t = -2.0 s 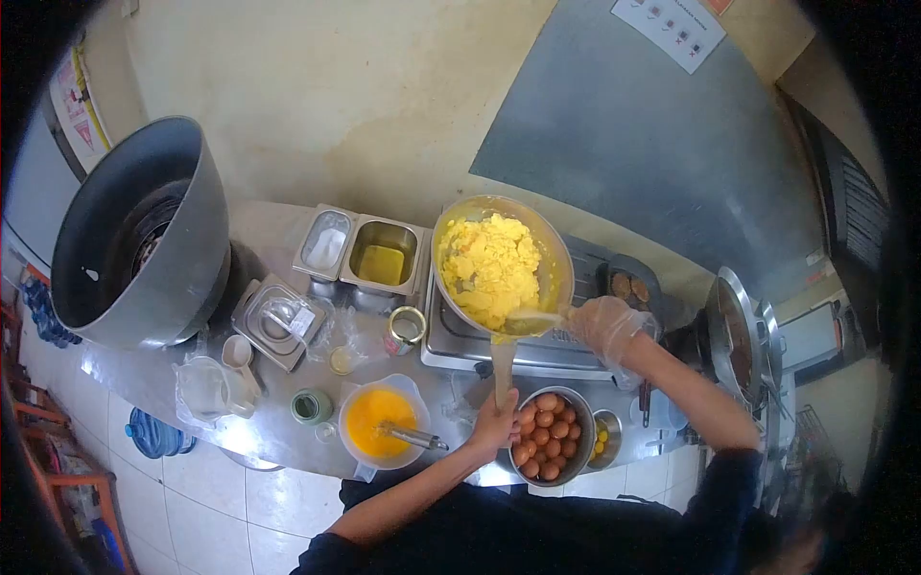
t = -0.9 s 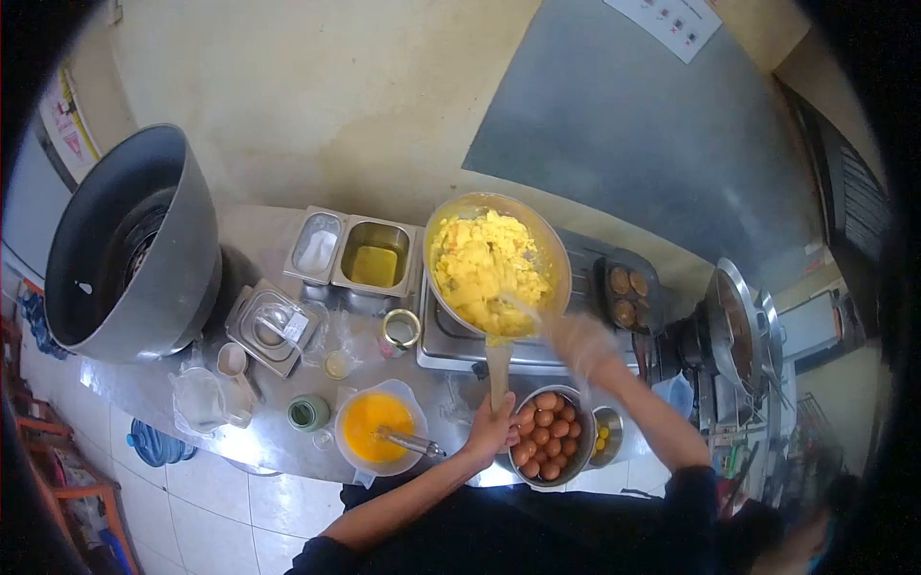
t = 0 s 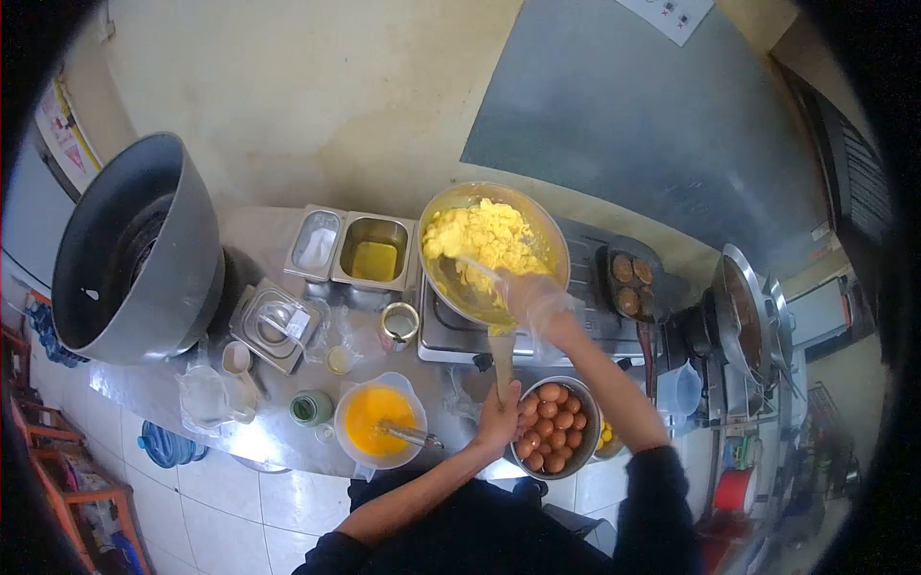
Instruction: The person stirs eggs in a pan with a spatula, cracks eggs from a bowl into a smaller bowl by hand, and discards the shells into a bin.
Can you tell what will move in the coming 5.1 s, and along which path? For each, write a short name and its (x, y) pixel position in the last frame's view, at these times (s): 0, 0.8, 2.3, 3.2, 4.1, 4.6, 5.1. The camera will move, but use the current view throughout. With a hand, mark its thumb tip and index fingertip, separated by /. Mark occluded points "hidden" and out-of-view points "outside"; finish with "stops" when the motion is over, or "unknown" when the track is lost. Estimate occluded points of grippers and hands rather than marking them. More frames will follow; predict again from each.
cream spatula: (478, 270) (478, 274) (517, 286) (519, 236) (555, 298) stops
left hand: (521, 382)/(517, 393) (522, 382)/(517, 392) (521, 380)/(516, 392) (516, 373)/(515, 380) (525, 373)/(522, 375) (518, 426)/(527, 426) (476, 533)/(477, 516)
right hand: (503, 287)/(508, 283) (511, 295)/(513, 284) (585, 291)/(566, 279) (543, 263)/(545, 263) (648, 475)/(650, 463) (665, 497)/(665, 487) (683, 539)/(693, 528)

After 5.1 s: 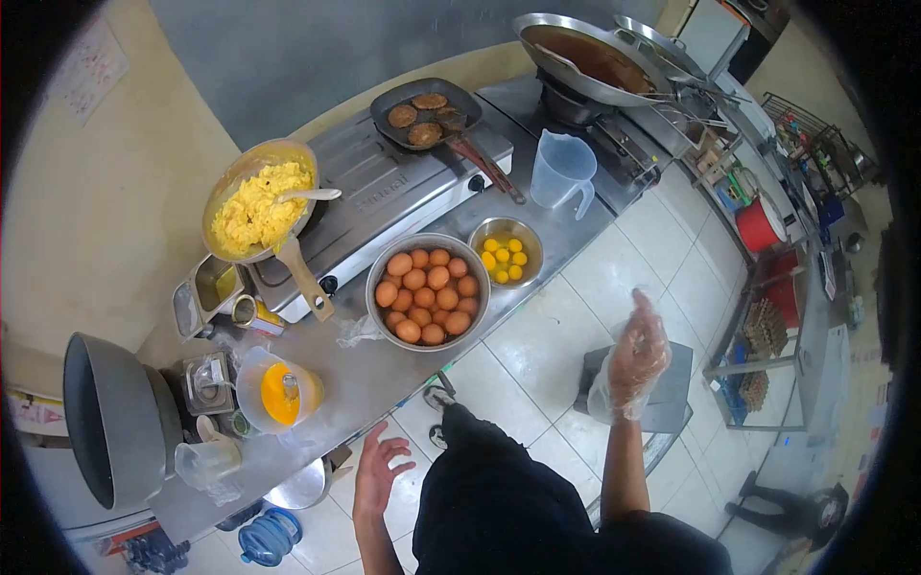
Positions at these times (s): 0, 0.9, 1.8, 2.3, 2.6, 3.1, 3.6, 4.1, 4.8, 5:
small steel bowl: (505, 253) (566, 231) (629, 126) (616, 119) (598, 129) (592, 191) stops
clear plastic measuring jug: (563, 171) (563, 171) (572, 162) (578, 165) (574, 173) (535, 187) (531, 193) stops
gray trash bin with hinged lid: (648, 388) (648, 388) (648, 388) (648, 388) (648, 388) (648, 388) (648, 388) (652, 369) (681, 382) (685, 374)
left hand: (373, 440)/(384, 422) (631, 209)/(629, 200) (607, 183)/(599, 193) (615, 175)/(606, 186) (603, 186)/(594, 196) (557, 221)/(537, 214) (534, 357)/(533, 351) (521, 415)/(515, 416) (550, 398)/(546, 397) (538, 353)/(536, 349)
right hand: (639, 314)/(639, 292) (593, 252)/(584, 244) (652, 131)/(641, 128) (635, 133)/(637, 102) (624, 154)/(619, 120) (599, 207)/(603, 202) (612, 364)/(610, 360) (630, 396)/(628, 390) (750, 382)/(750, 379) (748, 363)/(751, 357)

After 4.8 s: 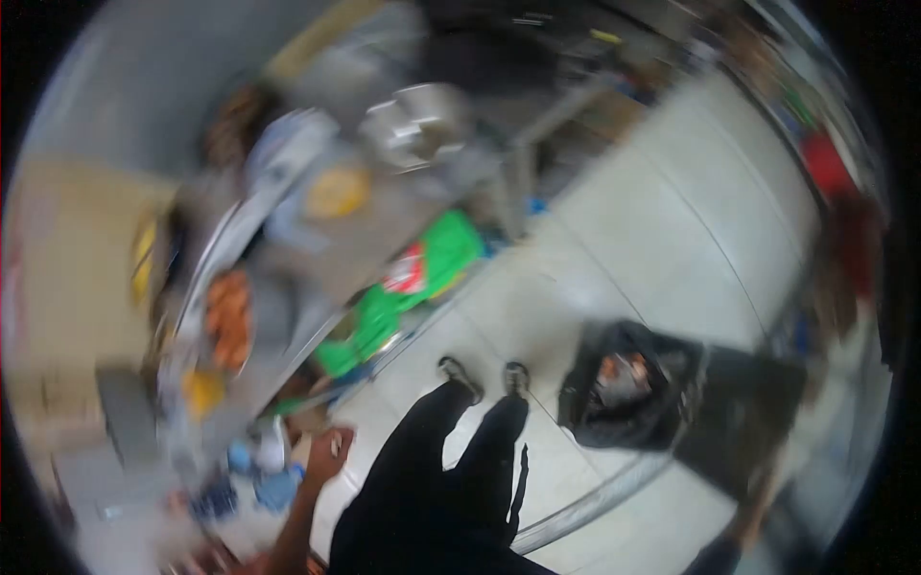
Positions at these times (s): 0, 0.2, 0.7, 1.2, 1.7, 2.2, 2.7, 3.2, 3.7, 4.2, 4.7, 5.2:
gray trash bin with hinged lid: (679, 400) (673, 401) (194, 475) stops
brown egg: hidden hidden hidden (191, 365) (186, 372) (191, 340) (184, 327) (158, 349) (215, 256) (356, 115) (377, 112) (368, 107)
brown egg: hidden hidden hidden hidden hidden (163, 338) (174, 324) (156, 332) (218, 228) (366, 81) (385, 90) (386, 88)
left hand: (348, 436)/(346, 434) (248, 405)/(245, 401) (232, 355)/(234, 348) (191, 371)/(189, 363) (183, 375)/(185, 362) (177, 342)/(197, 323) (167, 332)/(191, 311) (158, 343)/(163, 329) (218, 249)/(223, 237) (376, 95)/(368, 100) (394, 97)/(388, 96) (387, 90)/(383, 91)
right hand: (776, 436)/(779, 428) (774, 418)/(783, 408) (207, 342)/(193, 331) (201, 334)/(196, 317) (205, 339)/(197, 330) (170, 351)/(158, 324) (178, 338)/(172, 310) (149, 340)/(163, 319) (209, 260)/(225, 209) (367, 93)/(366, 77) (389, 98)/(380, 85) (394, 96)/(382, 86)

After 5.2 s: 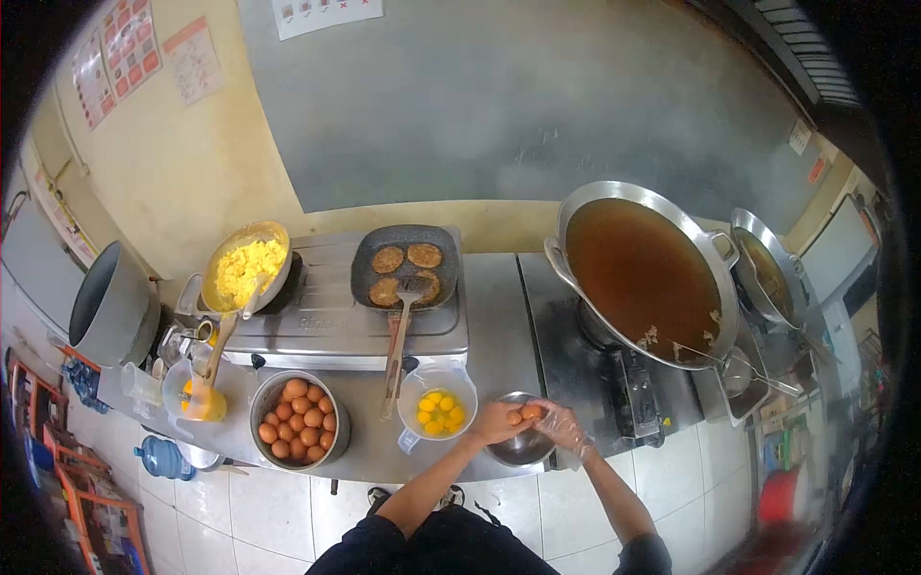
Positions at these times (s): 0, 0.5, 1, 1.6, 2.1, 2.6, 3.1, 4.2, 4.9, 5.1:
small steel bowl: (520, 431) (520, 431) (520, 431) (520, 431) (520, 431) (520, 431) (520, 431) (517, 438) (370, 485) (364, 469)
brown egg: (514, 417) hidden hidden hidden (539, 477) (356, 504) hidden hidden hidden (277, 420)
brown egg: (532, 411) (531, 410) (533, 411) (530, 413) (587, 500) outside hidden hidden hidden hidden
left hand: (534, 423)/(529, 410) (534, 421)/(527, 405) (535, 424)/(527, 404) (526, 422)/(528, 400) (552, 488)/(560, 468) (364, 514)/(379, 509) (302, 423)/(299, 405) (291, 431)/(285, 414) (300, 428)/(297, 406) (292, 429)/(289, 409)
right hand: (532, 424)/(530, 406) (531, 420)/(531, 404) (536, 424)/(534, 405) (541, 422)/(534, 408) (572, 500)/(594, 491) outside (394, 546)/(408, 538) (488, 459)/(503, 456) (379, 510)/(377, 506) (370, 494)/(374, 488)

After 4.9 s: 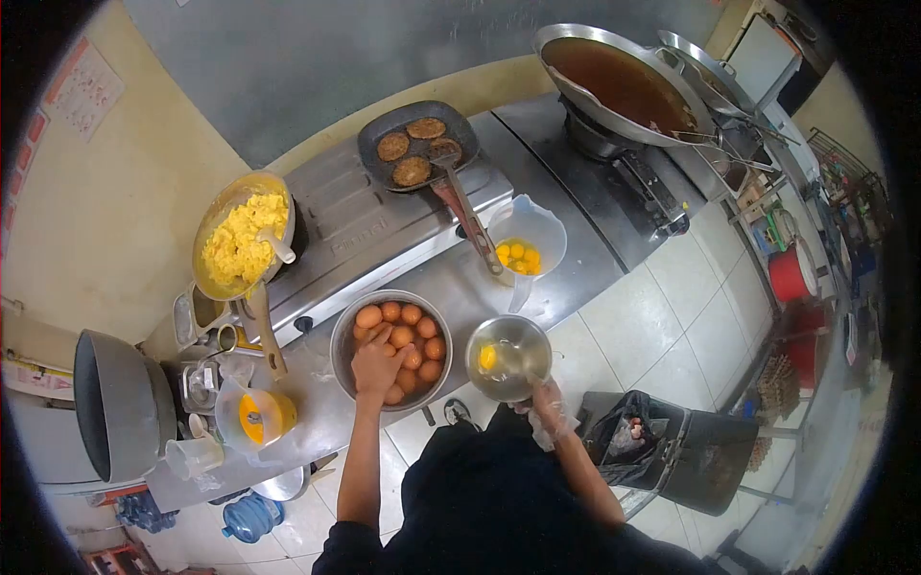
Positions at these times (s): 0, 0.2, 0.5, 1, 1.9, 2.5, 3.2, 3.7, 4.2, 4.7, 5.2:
small steel bowl: (508, 358) (491, 347) (488, 335) stops
brown egg: hidden (380, 358) (371, 362) (391, 366) (466, 340) hidden hidden (603, 380) (560, 370) (510, 356) (450, 332)
brown egg: (401, 338) (392, 343) (382, 346) (405, 348) (485, 327) (481, 322) (483, 310) hidden hidden hidden hidden
brown egg: hidden hidden hidden hidden hidden hidden hidden hidden hidden (407, 334) (436, 329)
left hand: (411, 346)/(390, 328) (405, 352)/(383, 338) (395, 352)/(378, 344) (414, 354)/(410, 355) (458, 322)/(468, 311) (487, 338)/(479, 309) (485, 320)/(486, 299) (603, 393)/(602, 356) (429, 336)/(419, 315) (405, 334)/(403, 324) (417, 331)/(435, 318)
right hand: (534, 374)/(522, 378) (515, 365)/(508, 363) (511, 361)/(502, 361) (416, 368)/(411, 337) (481, 339)/(494, 311) (490, 338)/(489, 307) (501, 320)/(493, 294) (610, 391)/(602, 375) (634, 443)/(642, 430) (499, 367)/(511, 340) (444, 349)/(458, 314)

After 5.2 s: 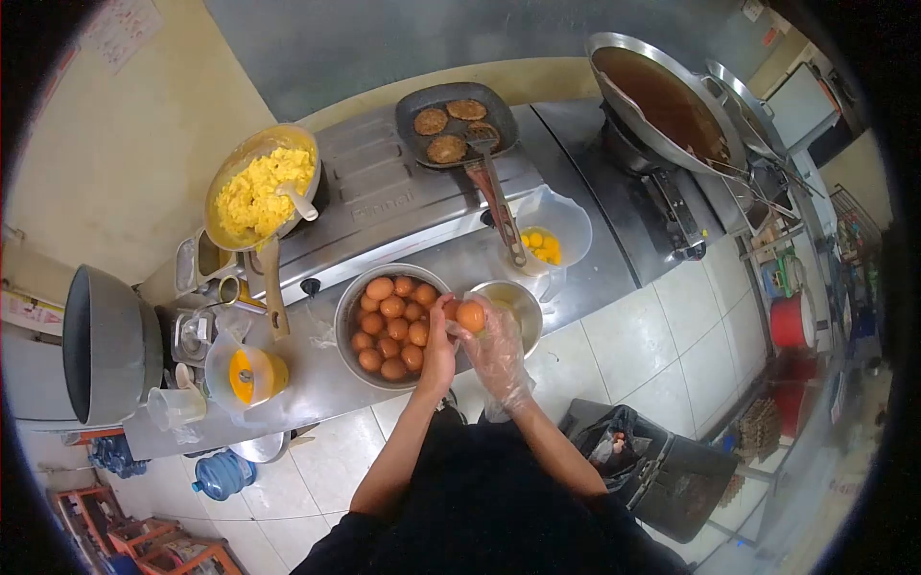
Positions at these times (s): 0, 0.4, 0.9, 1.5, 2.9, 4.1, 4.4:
small steel bowl: (505, 315) (505, 315) (505, 315) (505, 315) (524, 339) (579, 204) (590, 212)
brown egg: (471, 315) (506, 310) (509, 306) (498, 306) hidden hidden hidden
brown egg: (452, 310) (474, 316) (491, 308) hidden hidden (372, 328) (359, 345)
left hand: (434, 309)/(452, 298) (491, 317)/(486, 302) (510, 322)/(505, 300) (494, 315)/(498, 290) (417, 323)/(417, 299) (387, 349)/(377, 330) (354, 354)/(347, 335)
right hand: (461, 332)/(481, 297) (512, 309)/(505, 292) (514, 321)/(508, 291) (514, 317)/(503, 293) (550, 362)/(545, 355) (597, 240)/(619, 195) (601, 251)/(634, 219)

